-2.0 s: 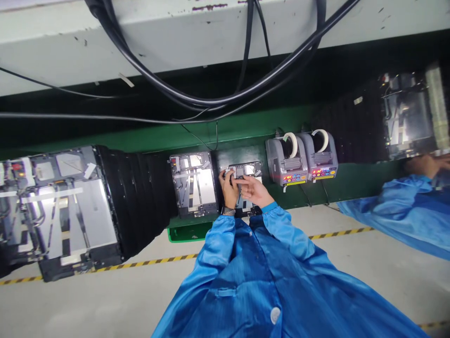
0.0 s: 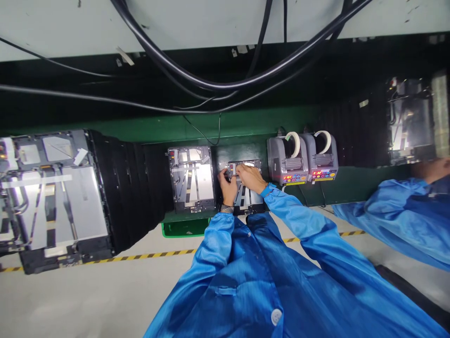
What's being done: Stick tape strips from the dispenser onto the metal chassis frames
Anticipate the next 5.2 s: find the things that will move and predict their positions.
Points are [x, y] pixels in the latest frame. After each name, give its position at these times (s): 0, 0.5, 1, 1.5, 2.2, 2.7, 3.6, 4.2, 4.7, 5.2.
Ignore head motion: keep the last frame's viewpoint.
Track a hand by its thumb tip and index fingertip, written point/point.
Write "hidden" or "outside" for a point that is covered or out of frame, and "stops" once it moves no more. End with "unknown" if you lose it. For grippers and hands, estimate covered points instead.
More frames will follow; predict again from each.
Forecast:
metal chassis frame: [245, 187] [245, 187] [246, 186] [246, 187] [246, 187] [245, 187] [247, 191] [190, 183] [190, 178] [190, 178]
left hand: [233, 176]/[228, 169] [234, 175]/[228, 169] [233, 176]/[228, 169] [234, 176]/[228, 169] [233, 176]/[228, 169] [234, 172]/[228, 169] [242, 197]/[231, 188] [178, 189]/[169, 181] [184, 191]/[164, 183] [245, 211]/[245, 206]
right hand: [241, 173]/[237, 172] [238, 172]/[237, 172] [239, 173]/[237, 173] [240, 171]/[238, 172] [239, 174]/[238, 173] [251, 184]/[247, 182] [261, 207]/[262, 196] [211, 197]/[211, 188] [237, 196]/[235, 195] [288, 189]/[287, 184]

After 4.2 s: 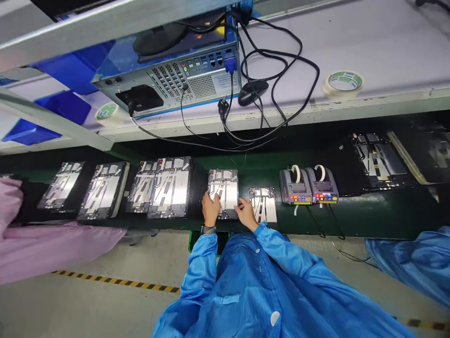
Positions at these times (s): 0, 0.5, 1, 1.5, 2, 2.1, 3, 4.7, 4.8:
long white tape strip: [295, 210] [295, 210] [297, 213] [284, 213] [256, 200] stops
left hand: [216, 194]/[211, 190] [219, 197]/[208, 191] [260, 221]/[260, 219] [252, 209]/[249, 205] [249, 203]/[250, 202] [249, 203]/[251, 202] [249, 201]/[251, 200] stops
right hand: [235, 205]/[236, 200] [254, 208]/[252, 208] [298, 210]/[298, 207] [285, 215]/[286, 217] [259, 202]/[260, 203] [259, 202]/[260, 203] [259, 200]/[259, 201] [263, 202]/[262, 203] [264, 201]/[263, 202]

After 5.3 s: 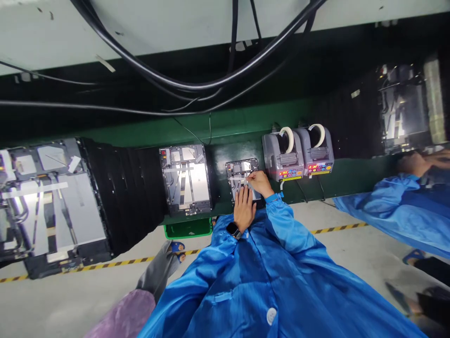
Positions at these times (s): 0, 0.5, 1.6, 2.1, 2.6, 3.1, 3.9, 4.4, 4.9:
right hand: [247, 178]/[246, 180] [247, 177]/[247, 179] [247, 175]/[246, 177] [246, 176]/[248, 176] [232, 176]/[242, 176] [249, 174]/[256, 179] [306, 179]/[304, 181] [314, 177]/[310, 179] [311, 175]/[309, 178]

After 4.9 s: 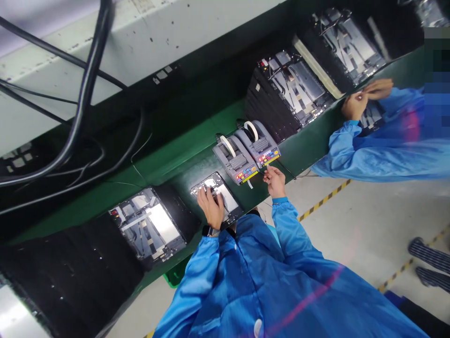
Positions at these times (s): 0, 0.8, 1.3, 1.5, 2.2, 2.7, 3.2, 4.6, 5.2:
metal chassis frame: [217, 200] [224, 207] [224, 207] [225, 208] [220, 204] stops
short white tape strip: [266, 169] [277, 164] [279, 162] [281, 164] [231, 200] [239, 199] [224, 195] [222, 193] [209, 182]
left hand: [219, 196]/[210, 186] [217, 190]/[212, 184] [216, 191]/[212, 184] [216, 190]/[212, 183] [228, 189]/[224, 185] [225, 185]/[225, 184] [221, 192]/[224, 190] [218, 192]/[214, 185] [218, 192]/[214, 185]
right hand: [267, 166]/[268, 168] [271, 167]/[278, 168] [269, 167]/[279, 168] [272, 167]/[282, 169] [237, 201]/[244, 190] [245, 201]/[252, 190] [229, 198]/[230, 193] [229, 194]/[228, 183] [225, 192]/[210, 177]

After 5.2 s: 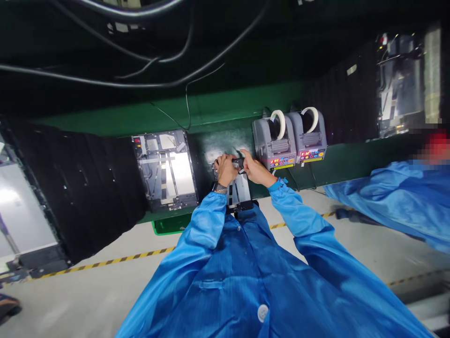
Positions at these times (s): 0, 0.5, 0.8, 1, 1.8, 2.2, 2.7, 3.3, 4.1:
short white tape strip: [238, 153] [234, 149] [234, 146] [235, 145] hidden hidden [225, 162] [210, 166] [218, 167]
left hand: [239, 168]/[237, 159] [239, 168]/[237, 159] [238, 168]/[237, 159] [239, 168]/[237, 159] [239, 168]/[237, 160] [238, 165]/[236, 159] [224, 190]/[213, 179] [224, 190]/[218, 178] [226, 187]/[218, 175]
right hand: [246, 170]/[240, 150] [246, 170]/[238, 150] [242, 170]/[236, 149] [242, 170]/[237, 149] [244, 171]/[254, 153] [242, 171]/[252, 154] [230, 176]/[229, 160] [222, 177]/[212, 167] [224, 172]/[213, 165]

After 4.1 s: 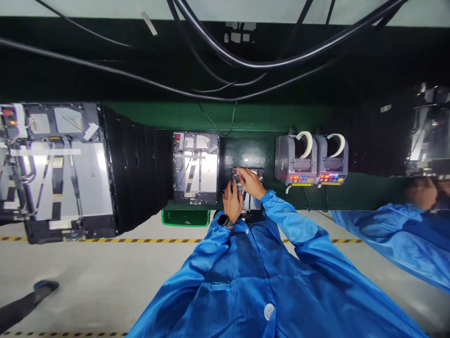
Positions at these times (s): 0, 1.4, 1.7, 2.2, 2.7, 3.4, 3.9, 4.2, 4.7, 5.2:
short white tape strip: [238, 172] [239, 182] [239, 182] [240, 182] hidden hidden hidden hidden hidden hidden
left hand: [241, 192]/[235, 180] [241, 196]/[241, 179] [240, 196]/[242, 179] [236, 197]/[243, 179] [234, 196]/[243, 178] [233, 198]/[239, 178] [235, 197]/[240, 180] [236, 197]/[241, 181] [240, 205]/[232, 189] [249, 210]/[234, 193]
right hand: [242, 178]/[233, 169] [247, 188]/[240, 182] [248, 186]/[240, 183] [248, 185]/[240, 182] [250, 187]/[244, 179] [248, 189]/[237, 180] [260, 197]/[257, 185] [267, 206]/[269, 195] [260, 200]/[262, 191] [262, 200]/[267, 184]

